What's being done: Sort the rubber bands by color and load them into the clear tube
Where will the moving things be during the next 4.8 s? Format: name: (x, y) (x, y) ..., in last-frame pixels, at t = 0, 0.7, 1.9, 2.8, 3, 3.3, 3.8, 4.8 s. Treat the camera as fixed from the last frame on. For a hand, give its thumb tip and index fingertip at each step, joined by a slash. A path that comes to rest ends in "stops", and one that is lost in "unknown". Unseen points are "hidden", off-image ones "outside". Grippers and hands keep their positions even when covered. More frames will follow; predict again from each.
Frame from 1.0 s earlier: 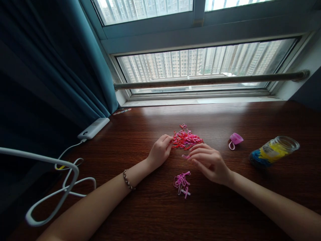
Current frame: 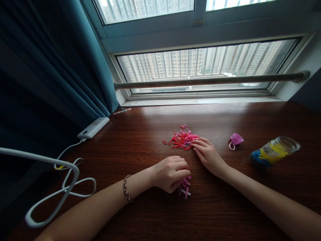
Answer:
small pink rubber band: hidden hidden hidden (171, 142) (180, 150) (189, 169) stops
left hand: (183, 180)/(191, 179) (170, 141)/(176, 138) (170, 142)/(175, 137) (171, 142)/(173, 143) (178, 153)/(181, 151) (186, 176)/(193, 175) (181, 155)/(186, 152) (172, 141)/(172, 140)
right hand: (195, 149)/(189, 145) (199, 148)/(193, 147) (198, 148)/(193, 147) (193, 153)/(186, 148) (191, 154)/(187, 144) (192, 152)/(187, 142) (199, 145)/(194, 141) (200, 148)/(195, 146)

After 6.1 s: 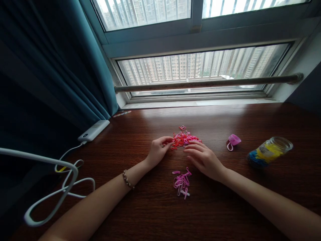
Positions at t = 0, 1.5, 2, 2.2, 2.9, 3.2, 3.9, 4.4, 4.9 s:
left hand: (173, 143)/(173, 140) (184, 168)/(185, 160) (177, 153)/(180, 150) (175, 148)/(178, 137) (175, 148)/(177, 138) (168, 140)/(169, 139) (165, 136)/(166, 135) (183, 170)/(187, 170) (181, 166)/(186, 163)
right hand: (189, 158)/(183, 153) (198, 143)/(194, 141) (199, 142)/(196, 141) (195, 151)/(192, 152) (190, 162)/(186, 168) (190, 162)/(187, 168) (197, 149)/(190, 145) (196, 150)/(191, 149) (197, 149)/(191, 146)

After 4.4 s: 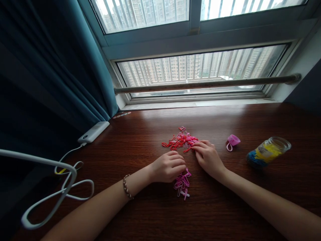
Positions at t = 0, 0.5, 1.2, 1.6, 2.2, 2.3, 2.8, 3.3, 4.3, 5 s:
light pink rubber band: hidden hidden hidden hidden hidden hidden hidden (185, 146) (177, 161) hidden
left hand: (182, 171)/(186, 171) (180, 167)/(186, 164) (169, 147)/(177, 144) (167, 146)/(176, 142) (169, 142)/(170, 143) (169, 142)/(170, 142) (185, 171)/(187, 168) (184, 174)/(188, 171) (174, 144)/(175, 136) (177, 142)/(181, 136)
right hand: (196, 151)/(190, 150) (196, 149)/(190, 147) (198, 149)/(191, 146) (198, 149)/(191, 146) (187, 182)/(180, 182) (187, 179)/(179, 176) (185, 159)/(184, 148) (185, 159)/(184, 148) (188, 171)/(180, 165) (182, 159)/(181, 148)

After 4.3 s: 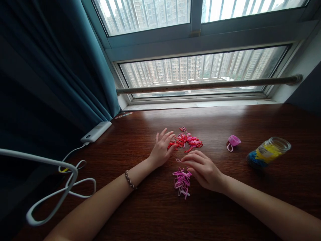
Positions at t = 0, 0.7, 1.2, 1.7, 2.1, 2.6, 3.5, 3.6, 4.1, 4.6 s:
pale pink round rubber band: hidden hidden (171, 134) (170, 137) (170, 135) (167, 134) (171, 135) (172, 136) (190, 171) (179, 201)
left hand: (175, 144)/(176, 136) (178, 142)/(182, 137) (171, 136)/(171, 135) (172, 137)/(169, 137) (171, 136)/(170, 136) (167, 132)/(167, 132) (171, 135)/(170, 134) (171, 135)/(171, 135) (193, 170)/(190, 169) (193, 176)/(191, 176)
right hand: (189, 170)/(181, 165) (183, 159)/(182, 148) (194, 149)/(189, 146) (194, 149)/(190, 145) (197, 147)/(196, 147) (196, 145)/(198, 148) (186, 173)/(181, 168) (189, 158)/(185, 154) (197, 148)/(192, 143) (200, 145)/(194, 142)

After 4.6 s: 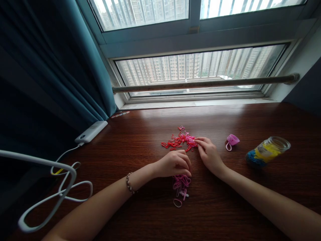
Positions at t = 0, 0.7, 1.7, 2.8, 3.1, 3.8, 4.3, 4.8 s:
pale pink narrow rubber band: hidden (177, 172) (167, 181) stops
left hand: (192, 177)/(190, 177) (173, 142)/(178, 139) (174, 146)/(181, 144) (178, 152)/(183, 149) (185, 174)/(194, 172) (186, 163)/(193, 156) (182, 153)/(189, 150) (184, 166)/(185, 165)
right hand: (199, 145)/(192, 142) (189, 180)/(177, 177) (197, 147)/(190, 144) (197, 145)/(195, 137) (196, 145)/(195, 139) (189, 168)/(184, 167) (197, 148)/(195, 146) (197, 148)/(193, 147)

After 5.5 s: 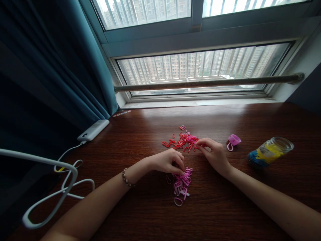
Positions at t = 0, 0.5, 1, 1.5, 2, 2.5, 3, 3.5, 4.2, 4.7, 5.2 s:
left hand: (184, 176)/(186, 176) (181, 155)/(190, 144) (180, 148)/(182, 143) (170, 137)/(170, 139) (170, 137)/(170, 135) (168, 137)/(172, 132) (169, 137)/(173, 134) (168, 135)/(171, 132) (169, 137)/(170, 136) (169, 137)/(167, 139) (169, 137)/(166, 138)
right hand: (199, 146)/(196, 145) (187, 174)/(177, 172) (193, 148)/(188, 141) (196, 145)/(190, 139) (199, 143)/(197, 141) (201, 141)/(198, 142) (201, 141)/(198, 140) (202, 141)/(198, 140) (202, 140)/(198, 140) (201, 141)/(198, 140) (197, 148)/(194, 147)

